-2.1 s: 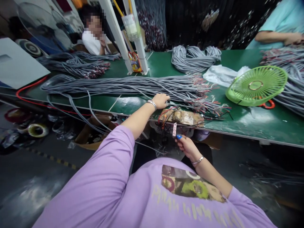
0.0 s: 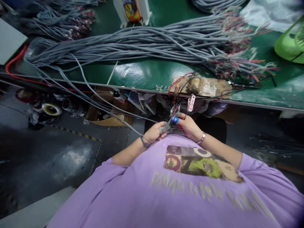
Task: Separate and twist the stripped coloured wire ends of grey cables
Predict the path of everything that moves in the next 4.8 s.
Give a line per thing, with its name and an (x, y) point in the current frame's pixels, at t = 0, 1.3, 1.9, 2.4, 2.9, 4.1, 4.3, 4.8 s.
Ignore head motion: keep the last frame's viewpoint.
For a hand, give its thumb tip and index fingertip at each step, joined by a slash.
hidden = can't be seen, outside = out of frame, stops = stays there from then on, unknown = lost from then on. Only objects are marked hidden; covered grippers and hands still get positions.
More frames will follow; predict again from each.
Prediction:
grey cable with stripped coloured wire ends: (170, 121) (172, 124) (172, 116) (171, 116) (161, 110) (169, 119) (167, 118) (166, 119)
left hand: (171, 126)/(168, 130) (175, 128)/(171, 131) (176, 118)/(172, 118) (175, 116)/(169, 119) (164, 112)/(162, 114) (173, 121)/(169, 120) (169, 117)/(167, 118) (167, 120)/(167, 119)
right hand: (171, 119)/(174, 119) (172, 117)/(177, 119) (177, 121)/(177, 115) (174, 119)/(175, 119) (173, 125)/(173, 127) (172, 119)/(173, 118) (170, 124)/(171, 123) (169, 133)/(168, 134)

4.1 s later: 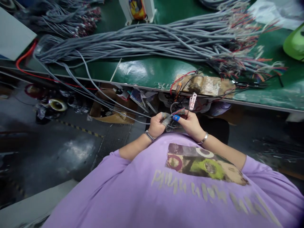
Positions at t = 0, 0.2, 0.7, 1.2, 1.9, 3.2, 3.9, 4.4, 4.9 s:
grey cable with stripped coloured wire ends: (170, 117) (168, 116) (167, 117) (165, 115) (169, 118) (171, 117) (169, 116) (149, 111) (161, 119)
left hand: (173, 119)/(170, 118) (170, 115)/(168, 116) (168, 118)/(168, 117) (167, 117)/(166, 114) (171, 120)/(171, 118) (171, 117)/(171, 115) (169, 117)/(170, 116) (147, 112)/(146, 113) (160, 120)/(158, 120)
right hand: (172, 117)/(174, 116) (171, 122)/(171, 121) (169, 130)/(168, 132) (186, 120)/(182, 117) (180, 119)/(185, 124) (179, 126)/(186, 131) (177, 125)/(182, 131) (180, 123)/(179, 125) (173, 121)/(173, 120)

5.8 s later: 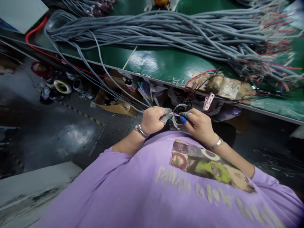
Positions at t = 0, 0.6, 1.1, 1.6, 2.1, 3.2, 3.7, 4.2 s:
grey cable with stripped coloured wire ends: (171, 114) (173, 116) (165, 111) (176, 115) (175, 116) (159, 108) (166, 112) (161, 109)
left hand: (171, 115)/(168, 115) (169, 114)/(168, 115) (163, 112)/(161, 113) (171, 115)/(171, 116) (171, 117)/(169, 118) (161, 106)/(163, 113) (166, 116)/(166, 119) (161, 106)/(163, 114)
right hand: (183, 119)/(183, 121) (183, 129)/(190, 134) (186, 118)/(187, 118) (177, 119)/(182, 113) (179, 119)/(185, 114) (180, 108)/(180, 110) (168, 111)/(173, 99) (173, 127)/(171, 124)

